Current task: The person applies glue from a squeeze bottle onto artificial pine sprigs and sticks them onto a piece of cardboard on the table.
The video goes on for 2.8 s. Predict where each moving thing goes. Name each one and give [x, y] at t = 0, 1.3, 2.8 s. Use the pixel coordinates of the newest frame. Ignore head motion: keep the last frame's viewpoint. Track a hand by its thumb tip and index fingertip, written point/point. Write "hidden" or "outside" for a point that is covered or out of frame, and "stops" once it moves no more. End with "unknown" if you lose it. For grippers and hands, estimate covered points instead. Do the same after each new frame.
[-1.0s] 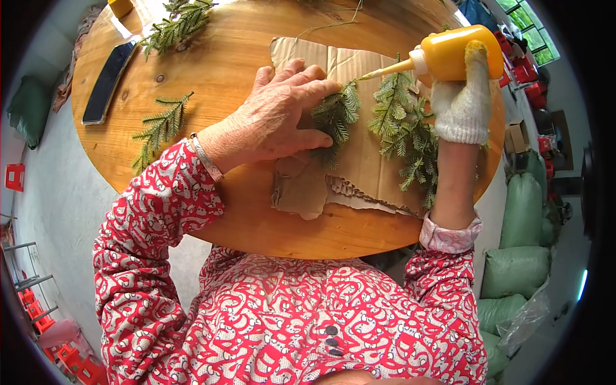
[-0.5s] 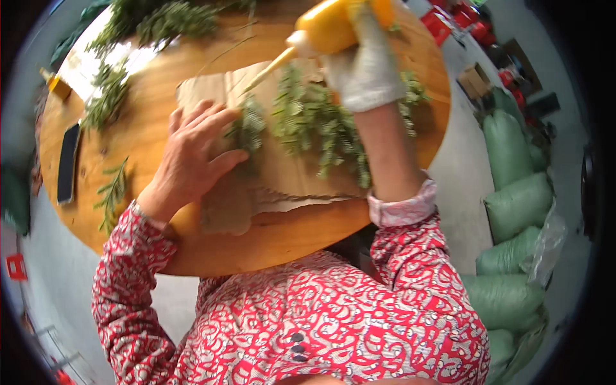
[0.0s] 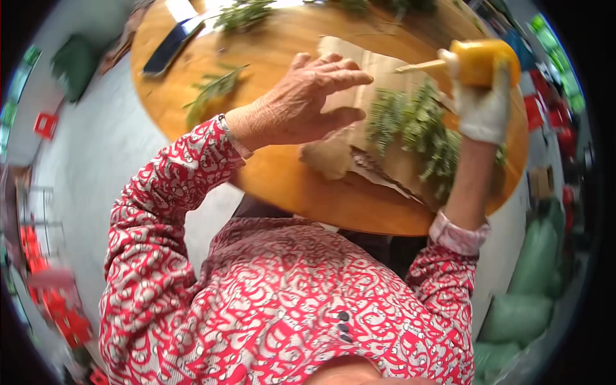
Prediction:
yellow glue squeeze bottle: [478, 63] [462, 59] [469, 56]
green artificial pine sprig: [214, 91] [356, 91] [342, 82]
left hand: [347, 117]/[358, 83] [336, 109]/[325, 92] [332, 90]/[349, 64]
right hand: [500, 66]/[482, 50] [485, 56]/[466, 41] [494, 52]/[477, 38]

